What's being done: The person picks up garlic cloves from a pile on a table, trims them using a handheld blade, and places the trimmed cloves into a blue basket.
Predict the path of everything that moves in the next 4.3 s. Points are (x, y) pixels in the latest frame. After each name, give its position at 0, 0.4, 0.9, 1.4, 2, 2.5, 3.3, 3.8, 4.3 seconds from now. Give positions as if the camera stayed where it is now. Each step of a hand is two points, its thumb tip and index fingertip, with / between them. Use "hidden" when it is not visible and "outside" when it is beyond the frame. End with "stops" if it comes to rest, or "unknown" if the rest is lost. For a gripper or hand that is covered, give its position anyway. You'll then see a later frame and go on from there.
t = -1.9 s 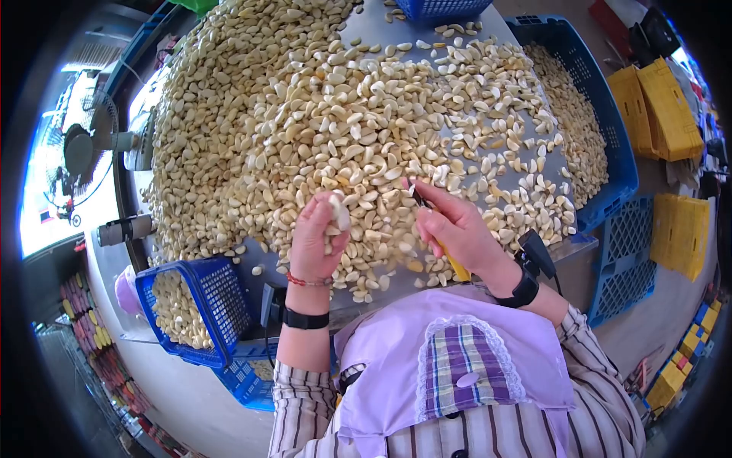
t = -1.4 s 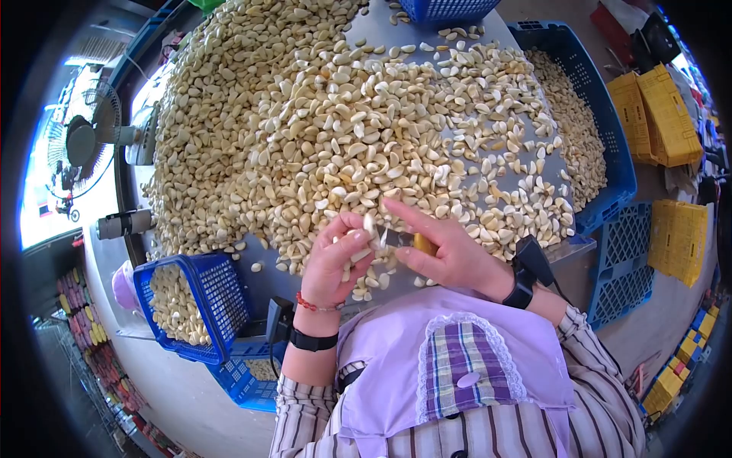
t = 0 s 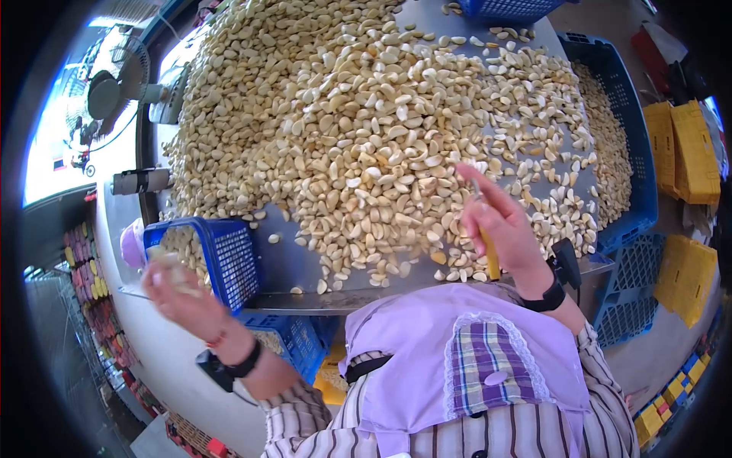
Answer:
yellow-handled knife: (486, 235) (470, 230) (473, 231) (512, 213) (542, 221) (476, 238) (522, 235) (533, 233) (530, 236)
handful of garlic cloves: hidden hidden hidden hidden hidden (435, 210) (420, 218) (407, 219) (389, 220)
left hand: (156, 268)/(157, 262) (275, 213)/(260, 208) (276, 196)/(285, 184) (409, 176)/(418, 166) (446, 210)/(438, 201) (431, 222)/(429, 203) (421, 228)/(417, 223) (451, 258)/(452, 248) (387, 219)/(392, 204)
right hand: (470, 213)/(456, 173) (459, 200)/(441, 177) (463, 203)/(446, 180) (515, 178)/(498, 153) (546, 183)/(533, 165) (461, 251)/(463, 194) (514, 211)/(507, 181) (531, 203)/(522, 176) (523, 216)/(517, 184)

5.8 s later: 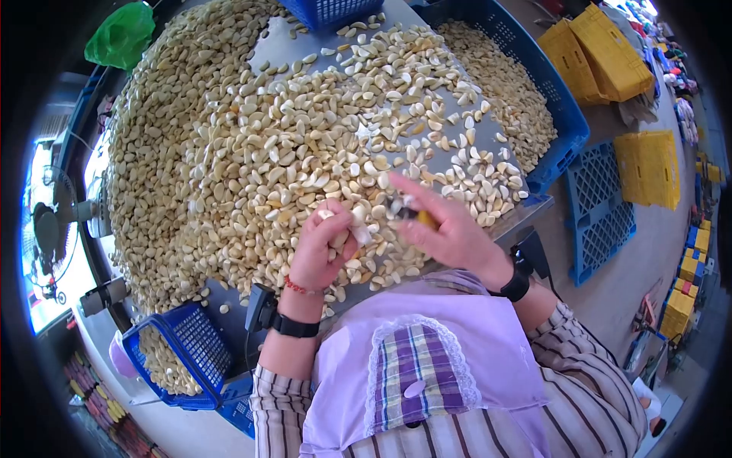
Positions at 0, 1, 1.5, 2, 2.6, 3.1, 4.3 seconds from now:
yellow-handled knife: (419, 215) (366, 259) (430, 221) (500, 116) (428, 220) (384, 227) (348, 246)
left hand: (343, 213)/(343, 218) (147, 337)/(129, 337) (315, 301)/(317, 269) (305, 144)/(289, 116) (302, 239)/(286, 228) (264, 227)/(266, 216) (258, 225)/(250, 224)
right hand: (403, 227)/(398, 176) (361, 276)/(339, 229) (386, 262)/(359, 256) (510, 119)/(495, 96) (396, 180)/(391, 161) (352, 224)/(349, 192) (322, 246)/(309, 218)

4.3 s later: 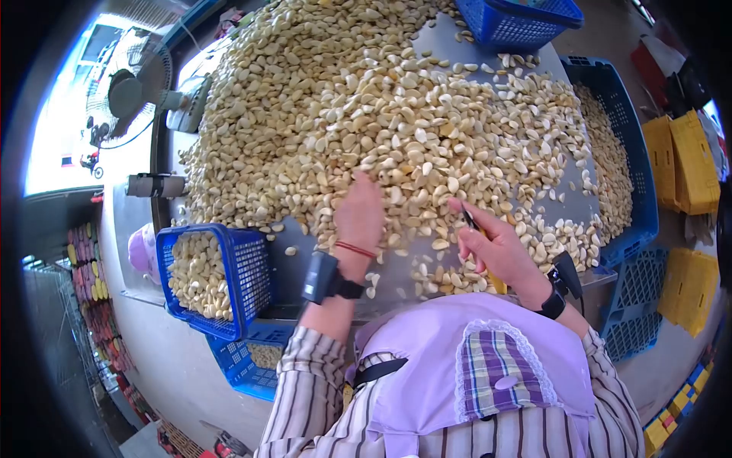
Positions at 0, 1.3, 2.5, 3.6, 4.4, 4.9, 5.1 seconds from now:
yellow-handled knife: (480, 243) (458, 229) (459, 230) (492, 235) (500, 229) (482, 218) (463, 231)
handful of garlic cloves: hidden (432, 220) (437, 203) hidden hidden (387, 172) (418, 197)
left hand: (382, 188)/(373, 184) (419, 221)/(421, 221) (425, 214)/(420, 204) (375, 160)/(369, 154) (368, 163)/(360, 150) (384, 182)/(381, 172) (414, 207)/(412, 190)
right hand: (461, 233)/(453, 204) (437, 240)/(425, 198) (441, 245)/(440, 185) (477, 203)/(461, 181) (487, 197)/(485, 174) (464, 220)/(474, 174) (443, 241)/(450, 186)

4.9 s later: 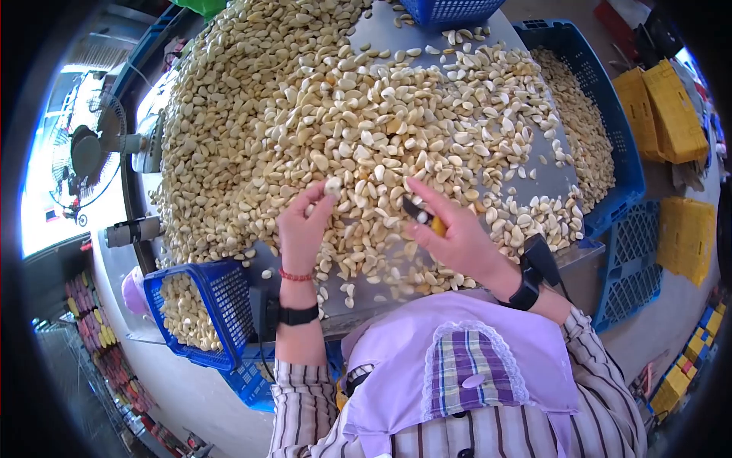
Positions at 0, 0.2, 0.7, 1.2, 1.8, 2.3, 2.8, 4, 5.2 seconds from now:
yellow-handled knife: (432, 222) (414, 240) (418, 239) (441, 242) (422, 237) (409, 246) (428, 242) (442, 229) (452, 235)
handful of garlic cloves: (332, 188) (362, 211) (391, 219) (368, 210) (344, 201) (364, 242) hidden hidden hidden
left hand: (330, 199)/(327, 188) (360, 223)/(356, 205) (383, 236)/(379, 222) (308, 183)/(305, 172) (334, 207)/(337, 202) (356, 253)/(352, 247) (168, 284)/(147, 279) (320, 206)/(321, 202) (364, 204)/(358, 200)
right hand: (412, 229)/(417, 176) (394, 254)/(394, 193) (398, 255)/(393, 200) (413, 219)/(402, 190) (399, 249)/(397, 192) (389, 257)/(371, 217) (400, 220)/(389, 192) (424, 220)/(420, 190) (431, 214)/(421, 182)

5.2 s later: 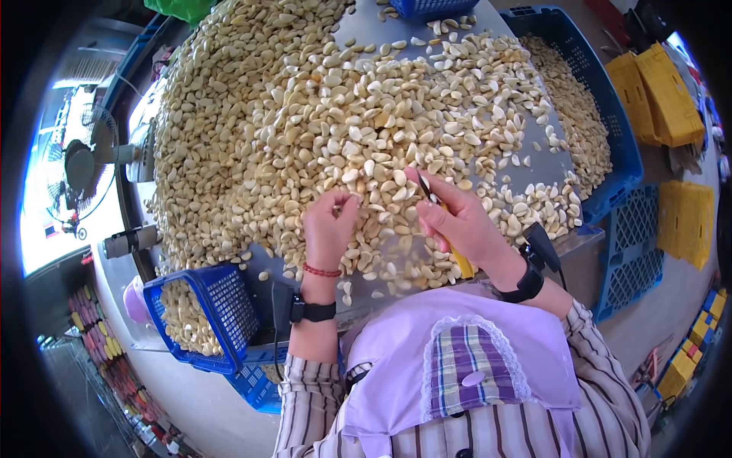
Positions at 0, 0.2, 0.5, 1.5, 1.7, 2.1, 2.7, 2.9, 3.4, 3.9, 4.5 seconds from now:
yellow-handled knife: (444, 227) (444, 223) (431, 220) (455, 237) (467, 222) (492, 205) (447, 205) (482, 209) (487, 232) (563, 182) (574, 200)
handful of garlic cloves: hidden hidden hidden hidden (303, 187) (310, 182) (321, 175) (315, 182) (318, 213) (314, 213) (364, 206)
left hand: (355, 200)/(349, 196) (363, 208)/(350, 196) (356, 205)/(350, 193) (347, 170)/(342, 166) (296, 172)/(299, 172) (426, 146)/(423, 143) (308, 160)/(315, 145) (288, 174)/(302, 160) (306, 200)/(311, 175) (300, 216)/(294, 195) (311, 218)/(304, 195)
right hand: (421, 207)/(410, 174) (418, 214)/(409, 182) (409, 229)/(406, 183) (419, 213)/(411, 178) (438, 197)/(430, 161) (474, 167)/(467, 141) (427, 214)/(430, 156) (445, 218)/(443, 179) (463, 232)/(460, 181) (545, 180)/(545, 150) (554, 195)/(542, 171)

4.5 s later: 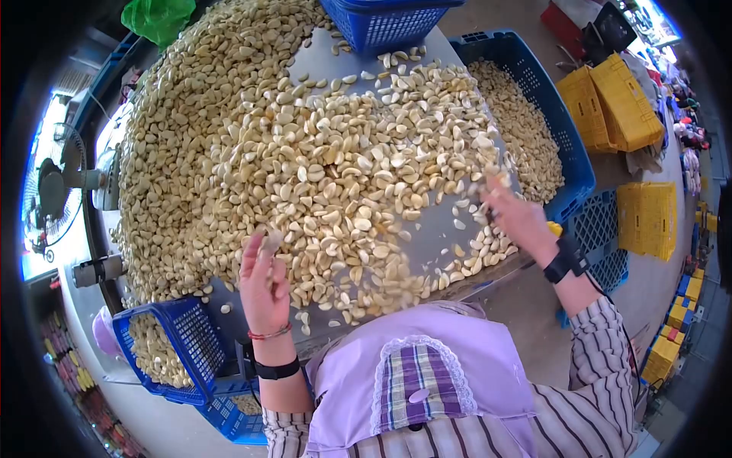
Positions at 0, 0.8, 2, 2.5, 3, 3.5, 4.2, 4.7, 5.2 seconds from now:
yellow-handled knife: (520, 220) (424, 254) (441, 248) (521, 208) (530, 205) (526, 210) (512, 219) (506, 214) (488, 220)
handful of garlic cloves: (313, 242) (382, 231) (416, 211) (446, 181) (469, 158) (486, 141) (364, 183) (400, 274) (367, 173)
left hand: (266, 255)/(258, 233) (371, 236)/(373, 226) (408, 218)/(403, 213) (458, 129)/(455, 111) (450, 179)/(454, 174) (479, 146)/(474, 147) (351, 175)/(368, 170) (420, 297)/(430, 284) (371, 173)/(371, 165)
right hand: (500, 216)/(487, 196) (408, 260)/(404, 213) (426, 218)/(411, 190) (536, 171)/(520, 156) (547, 169)/(532, 155) (536, 176)/(527, 161) (515, 187)/(505, 164) (519, 174)/(501, 160) (496, 176)/(476, 164)

